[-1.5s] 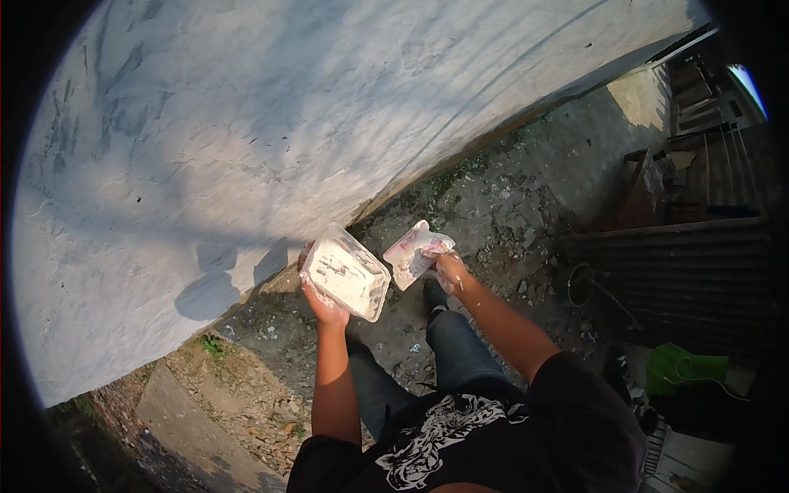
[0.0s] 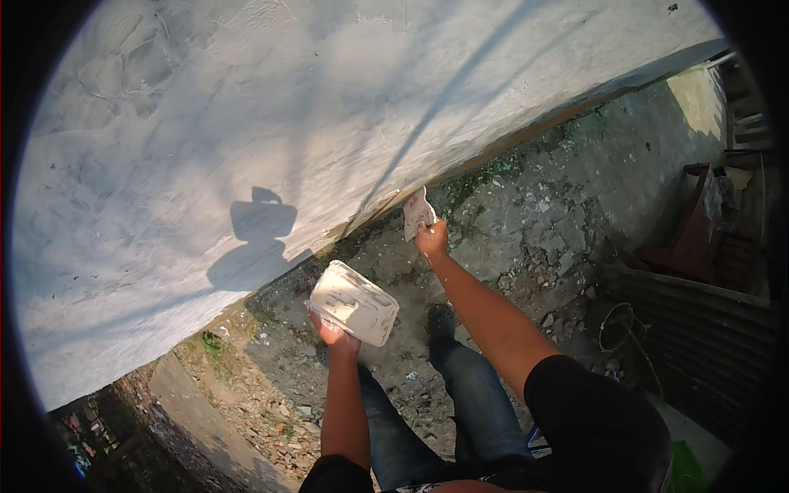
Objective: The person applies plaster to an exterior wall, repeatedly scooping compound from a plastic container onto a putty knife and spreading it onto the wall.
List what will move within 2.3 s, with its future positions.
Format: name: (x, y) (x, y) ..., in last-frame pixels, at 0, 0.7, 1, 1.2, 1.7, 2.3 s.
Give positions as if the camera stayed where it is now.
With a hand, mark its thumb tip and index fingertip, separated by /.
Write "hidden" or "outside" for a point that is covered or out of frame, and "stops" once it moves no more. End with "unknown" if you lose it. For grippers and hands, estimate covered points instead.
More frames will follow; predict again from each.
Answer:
rectangular plastic container of plaster: (354, 303) (317, 307) (294, 312) (274, 317) (289, 321) (304, 323)
plaster-covered putty knife: (418, 214) (394, 221) (349, 227) (367, 235) (337, 248) (368, 223)
left hand: (306, 306)/(329, 283) (275, 309)/(293, 289) (253, 308)/(270, 290) (236, 311)/(252, 294) (252, 313)/(267, 299) (264, 321)/(281, 304)
right hand: (420, 222)/(427, 219) (389, 236)/(387, 224) (348, 243)/(349, 229) (372, 250)/(373, 234) (352, 261)/(349, 244) (372, 242)/(370, 225)

